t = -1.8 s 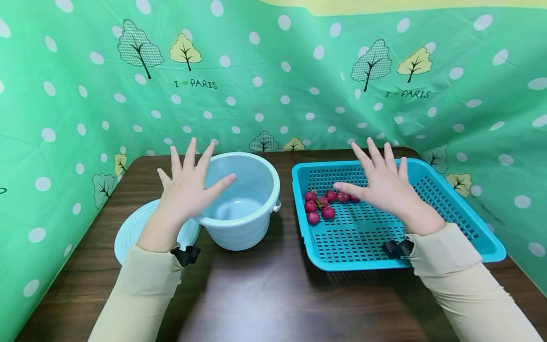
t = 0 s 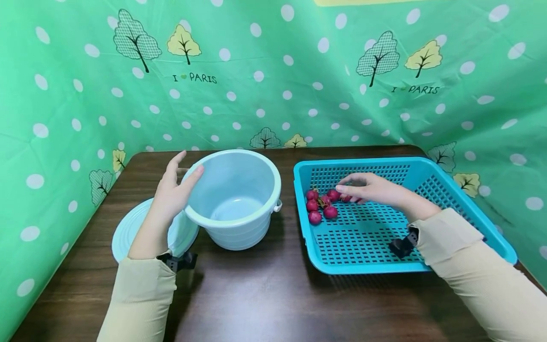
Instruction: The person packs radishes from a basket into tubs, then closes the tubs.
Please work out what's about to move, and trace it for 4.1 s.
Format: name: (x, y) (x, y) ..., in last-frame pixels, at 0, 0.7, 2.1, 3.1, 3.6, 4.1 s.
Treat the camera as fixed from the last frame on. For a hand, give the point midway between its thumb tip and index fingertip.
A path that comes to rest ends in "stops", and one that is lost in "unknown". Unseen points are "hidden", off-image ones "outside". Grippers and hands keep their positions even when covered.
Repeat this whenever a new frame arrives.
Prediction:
left hand: (198, 156) (202, 159) (205, 167) unknown
right hand: (346, 187) (338, 203) (337, 215) (340, 216) (338, 213) (335, 208)

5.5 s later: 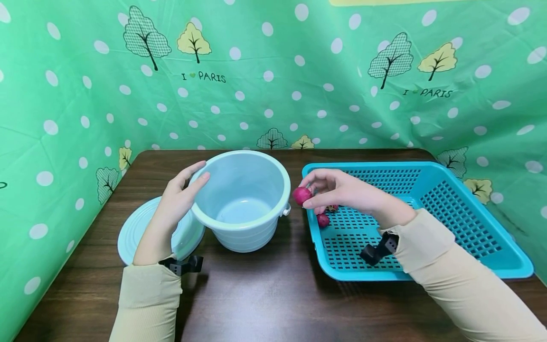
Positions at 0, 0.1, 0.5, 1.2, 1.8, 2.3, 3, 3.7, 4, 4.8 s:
red radish: (303, 196) (300, 197) (295, 194) (275, 180) (252, 177) (239, 180) (240, 187) (240, 187) (236, 197) (226, 222)
right hand: (311, 198) (308, 199) (303, 195) (283, 182) (260, 178) (247, 181) (247, 188) (247, 188) unknown

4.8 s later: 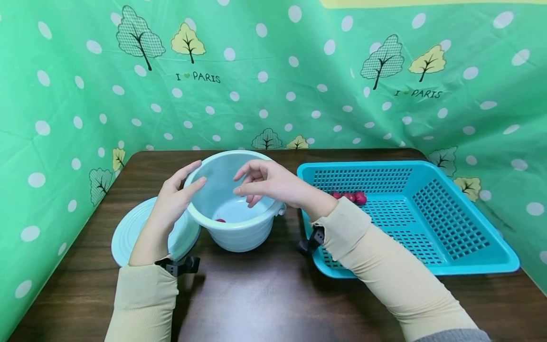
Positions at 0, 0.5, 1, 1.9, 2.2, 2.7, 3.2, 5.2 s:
right hand: (242, 186) (246, 181) (272, 172) (329, 172) (344, 168) (363, 175) (375, 186) (366, 201)

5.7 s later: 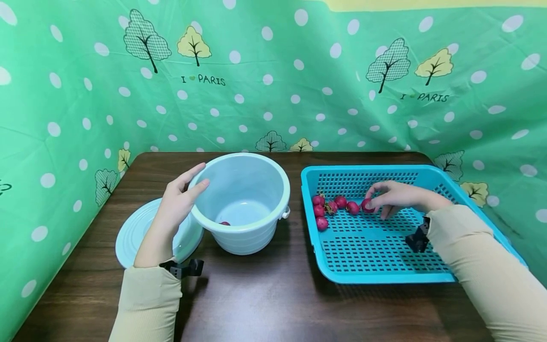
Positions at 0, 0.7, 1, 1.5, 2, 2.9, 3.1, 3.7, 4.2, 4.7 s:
red radish: (368, 205) (366, 201) (363, 202) (351, 200) (338, 198) (313, 197) (307, 198) (283, 197) (263, 196) (254, 194)
right hand: (375, 204) (375, 201) (372, 201) (360, 199) (347, 197) (325, 198) (319, 200) (296, 197) (276, 197) (264, 192)

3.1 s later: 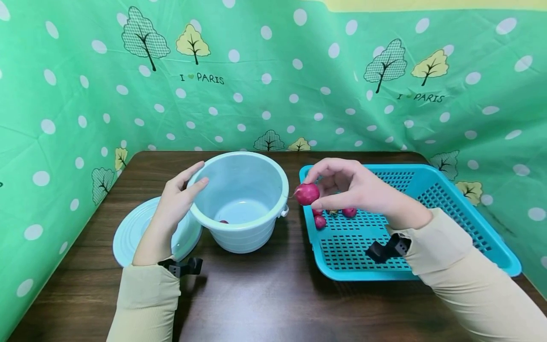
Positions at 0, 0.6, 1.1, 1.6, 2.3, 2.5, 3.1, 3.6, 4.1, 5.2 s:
red radish: (308, 195) (285, 193) (265, 193) (255, 191) (254, 190) (254, 190) (244, 208) (244, 208) hidden hidden
right hand: (318, 198) (296, 195) (275, 195) (264, 190) (262, 188) (262, 188) (261, 187) (264, 186) (282, 188) (312, 186)

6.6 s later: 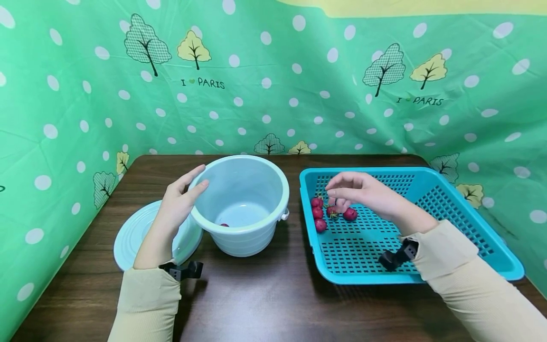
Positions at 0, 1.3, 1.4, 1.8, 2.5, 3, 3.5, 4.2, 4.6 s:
red radish: (350, 215) (350, 215) (350, 215) (350, 215) (350, 215) (350, 215) (350, 215) (351, 205) (350, 200)
right hand: (337, 192) (356, 196) (356, 197) (356, 200) (359, 210) (357, 212) (357, 216) (359, 204) (359, 199)

